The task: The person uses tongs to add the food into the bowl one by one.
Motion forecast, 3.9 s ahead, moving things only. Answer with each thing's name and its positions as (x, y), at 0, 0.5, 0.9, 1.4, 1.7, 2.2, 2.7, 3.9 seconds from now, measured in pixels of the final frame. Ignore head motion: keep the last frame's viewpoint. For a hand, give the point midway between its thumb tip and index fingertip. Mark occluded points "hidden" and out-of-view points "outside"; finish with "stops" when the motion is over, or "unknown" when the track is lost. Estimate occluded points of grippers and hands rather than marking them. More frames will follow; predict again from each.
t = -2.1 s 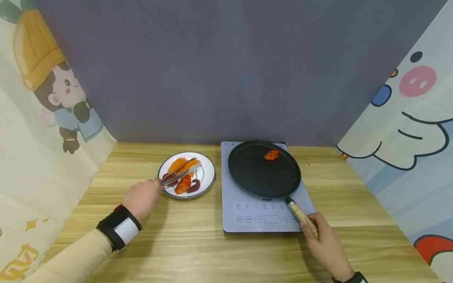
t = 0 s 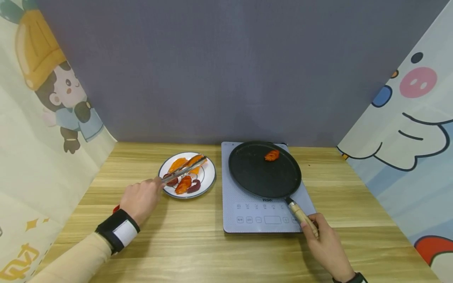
metal tongs: (171, 178) (176, 175) (181, 174) (188, 173) (192, 172) (201, 169) (211, 167) (226, 158)
orange meat slice: (195, 164) (202, 161) (207, 160) (214, 159) (218, 159) (227, 158) (237, 157) (248, 150)
left hand: (161, 189) (167, 185) (172, 185) (180, 182) (182, 184) (191, 182) (201, 177) (218, 168)

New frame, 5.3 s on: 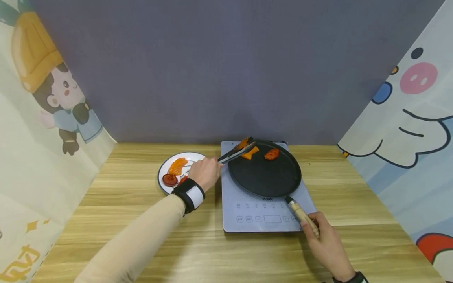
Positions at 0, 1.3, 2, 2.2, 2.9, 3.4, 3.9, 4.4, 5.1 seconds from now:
metal tongs: (226, 158) (223, 161) (216, 169) (211, 172) (197, 182) (181, 186) (169, 190) (158, 190) (151, 186)
left hand: (219, 167) (217, 169) (209, 180) (205, 183) (188, 195) (174, 198) (163, 203) (151, 204) (144, 200)

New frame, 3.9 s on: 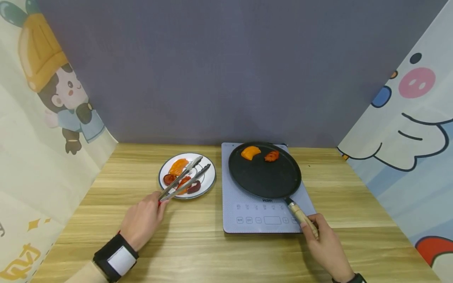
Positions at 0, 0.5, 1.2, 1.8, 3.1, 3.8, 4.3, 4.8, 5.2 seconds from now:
metal tongs: (170, 190) (159, 190) (152, 186) (158, 183) (163, 180) (167, 179) (176, 177) (190, 176) (201, 175)
orange meat slice: (178, 167) (178, 167) (178, 167) (180, 166) (187, 164) (191, 162) (203, 159) (219, 159) (231, 161)
left hand: (164, 203) (152, 204) (145, 199) (151, 195) (156, 190) (159, 188) (170, 186) (182, 187) (193, 187)

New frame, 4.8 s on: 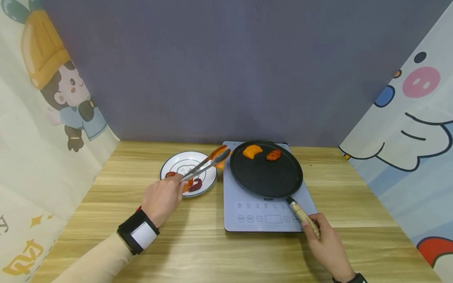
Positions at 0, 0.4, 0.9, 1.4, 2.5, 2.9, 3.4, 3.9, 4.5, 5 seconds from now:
metal tongs: (191, 175) (202, 174) (218, 173) (230, 174) (248, 175) (250, 175) (254, 173) (253, 173) (251, 175) (250, 175)
orange meat slice: (220, 158) (232, 160) (247, 161) (258, 163) (273, 168) (276, 170) stops
left hand: (183, 186) (194, 186) (210, 185) (222, 183) (241, 182) (245, 182) (249, 179) (249, 181) (247, 183) (246, 184)

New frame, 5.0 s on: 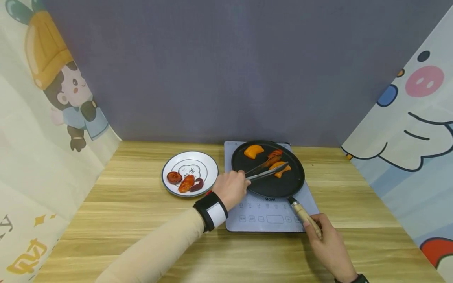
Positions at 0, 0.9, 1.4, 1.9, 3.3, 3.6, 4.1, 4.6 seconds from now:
metal tongs: (251, 175) (233, 179) (224, 183) (212, 185) (165, 193) (155, 194) (148, 195) (148, 194)
left hand: (247, 184) (228, 189) (218, 196) (207, 197) (157, 206) (147, 208) (138, 212) (138, 210)

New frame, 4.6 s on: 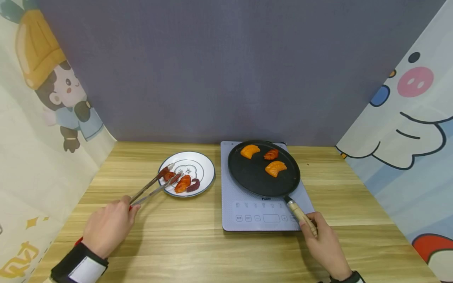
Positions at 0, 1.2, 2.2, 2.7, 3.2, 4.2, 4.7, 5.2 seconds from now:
metal tongs: (144, 195) (148, 192) (150, 189) (151, 189) (161, 184) (195, 180) (208, 178) (220, 177)
round dark red food piece: (171, 178) (174, 175) (176, 172) (177, 170) (187, 165) (221, 164) (233, 163) (244, 164)
left hand: (133, 211) (138, 208) (142, 203) (144, 202) (154, 196) (188, 191) (202, 190) (213, 188)

